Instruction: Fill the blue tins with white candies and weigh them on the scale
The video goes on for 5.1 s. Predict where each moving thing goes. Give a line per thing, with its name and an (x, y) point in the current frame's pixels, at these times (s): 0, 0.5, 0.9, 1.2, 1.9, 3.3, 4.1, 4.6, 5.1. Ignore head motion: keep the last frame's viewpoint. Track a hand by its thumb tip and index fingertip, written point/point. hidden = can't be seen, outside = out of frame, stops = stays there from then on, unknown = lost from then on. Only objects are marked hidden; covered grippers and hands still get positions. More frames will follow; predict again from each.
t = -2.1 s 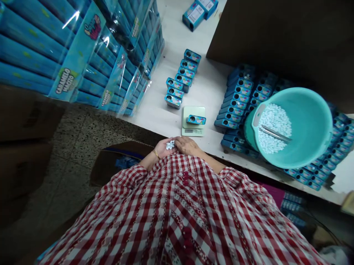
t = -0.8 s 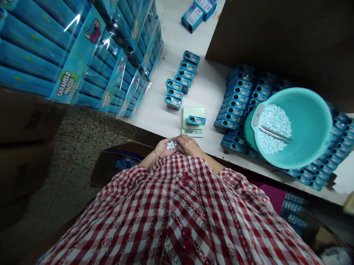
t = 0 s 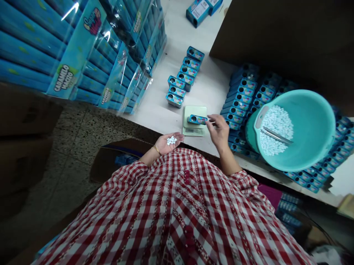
blue candy tin: (197, 119) (195, 119) (171, 106) stops
blue candy tin: (232, 125) (232, 125) (232, 125) (229, 125) (195, 120) (167, 112) stops
blue candy tin: (234, 119) (234, 119) (234, 119) (234, 119) (234, 119) (234, 119) (230, 117) (198, 122) (199, 122)
handful of white candies: (172, 140) (161, 140) (158, 137) (161, 135) (167, 138) (174, 142) (161, 124) (169, 136) (166, 137)
left hand: (173, 135)/(179, 132) (163, 134)/(167, 130) (160, 132)/(164, 127) (163, 131)/(167, 126) (169, 134)/(173, 130) (176, 137)/(181, 135) (162, 120)/(166, 116) (171, 132)/(176, 127) (167, 133)/(172, 128)
right hand: (203, 124)/(203, 118) (198, 124)/(198, 116) (174, 112)/(173, 105) (220, 126)/(220, 123) (199, 125)/(198, 119) (190, 133)/(190, 126) (218, 118)/(218, 115) (205, 125)/(201, 125) (221, 126)/(219, 124)

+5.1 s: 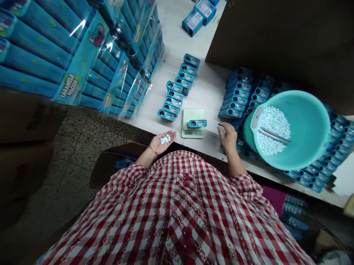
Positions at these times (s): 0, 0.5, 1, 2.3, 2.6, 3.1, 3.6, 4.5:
blue candy tin: (197, 124) (197, 124) (197, 124) (172, 127) (167, 123) stops
blue candy tin: (234, 113) (234, 113) (234, 113) (234, 113) (234, 113) (219, 119) (196, 122) (196, 122)
handful of white candies: (165, 139) (169, 140) (175, 141) (158, 141) (158, 133) (162, 134) (173, 142) (172, 146)
left hand: (167, 135)/(171, 130) (171, 136)/(176, 133) (176, 137)/(183, 133) (160, 136)/(164, 132) (162, 130)/(164, 128) (165, 130)/(168, 128) (176, 135)/(181, 134) (176, 139)/(182, 137)
right hand: (219, 127)/(217, 125) (205, 133)/(202, 130) (192, 136)/(190, 133) (176, 131)/(176, 124) (187, 123)/(186, 117) (221, 120)/(218, 120) (182, 141)/(178, 136) (176, 147)/(174, 146)

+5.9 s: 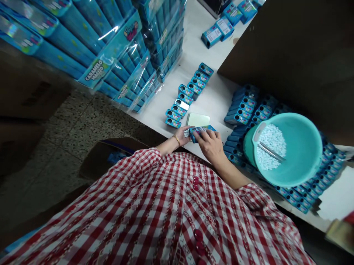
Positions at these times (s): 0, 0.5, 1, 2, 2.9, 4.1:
blue candy tin: (200, 132) (202, 127) (213, 131) stops
handful of white candies: (186, 133) (177, 136) (173, 145) (178, 147) (186, 133) (172, 143)
left hand: (190, 127)/(194, 125) (178, 131)/(182, 130) (174, 140)/(179, 139) (181, 142)/(187, 140) (187, 128)/(194, 125) (174, 139)/(178, 137)
right hand: (199, 140)/(193, 132) (202, 130)/(205, 126) (193, 148)/(189, 144) (185, 148)/(181, 144) (200, 131)/(197, 126) (191, 137)/(190, 136)

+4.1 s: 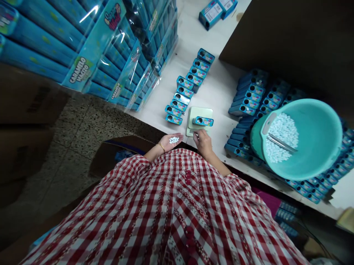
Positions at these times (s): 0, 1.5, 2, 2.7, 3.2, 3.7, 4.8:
handful of white candies: (174, 140) (192, 134) (169, 139) (171, 134) (184, 144) (194, 132) (187, 144)
pale green digital scale: (200, 122) (210, 126) stops
left hand: (176, 136)/(181, 133) (196, 131)/(198, 128) (171, 134)/(175, 131) (174, 130)/(177, 129) (186, 138)/(192, 138) (197, 127)/(204, 126) (191, 139)/(196, 139)
right hand: (194, 132)/(193, 131) (216, 144)/(214, 138) (185, 114)/(185, 113) (212, 138)/(209, 134) (191, 145)/(187, 142) (214, 128)/(211, 126) (207, 147)/(203, 144)

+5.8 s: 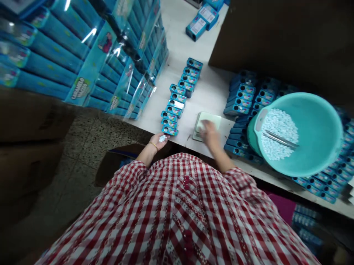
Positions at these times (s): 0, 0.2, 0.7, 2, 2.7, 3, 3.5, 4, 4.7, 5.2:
blue candy tin: (240, 109) (238, 109) (235, 110) (236, 111) (211, 127) stops
handful of white candies: (162, 138) (161, 138) hidden hidden (181, 145) (180, 147) (190, 139) (194, 129) (181, 147) (186, 140)
left hand: (165, 135)/(165, 132) (163, 134)/(164, 131) (162, 133)/(161, 132) (164, 130)/(164, 130) (185, 137)/(190, 137) (183, 140)/(187, 140) (193, 132)/(196, 132) (197, 123)/(200, 121) (182, 138)/(189, 138) (188, 133)/(195, 132)
right hand: (201, 128)/(200, 122) (237, 116)/(240, 107) (237, 115)/(238, 109) (235, 113)/(234, 113) (188, 147)/(184, 141) (185, 148)/(182, 144) (195, 139)/(191, 136) (208, 127)/(204, 124) (185, 146)/(181, 144) (205, 130)/(201, 128)

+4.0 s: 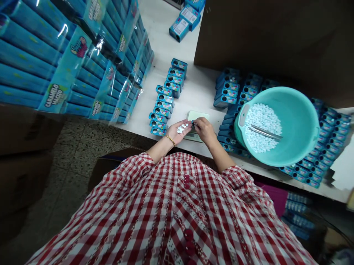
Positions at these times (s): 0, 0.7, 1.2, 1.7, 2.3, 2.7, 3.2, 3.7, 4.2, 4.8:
handful of white candies: (182, 128) (171, 147) (175, 140) (170, 145) (175, 142) (180, 135) hidden hidden hidden hidden
left hand: (184, 122)/(188, 120) (172, 138)/(178, 137) (176, 132)/(184, 131) (173, 135)/(183, 133) (177, 134)/(185, 131) (180, 128)/(187, 125) (173, 137)/(182, 136) (174, 138)/(183, 137) (182, 129)/(188, 127) (177, 131)/(185, 130)
right hand: (196, 125)/(191, 123) (175, 146)/(171, 144) (193, 128)/(189, 127) (176, 147)/(171, 143) (179, 143)/(174, 141) (195, 125)/(192, 124) (172, 147)/(171, 146) (175, 148)/(172, 146) (185, 139)/(180, 136) (181, 143)/(176, 140)

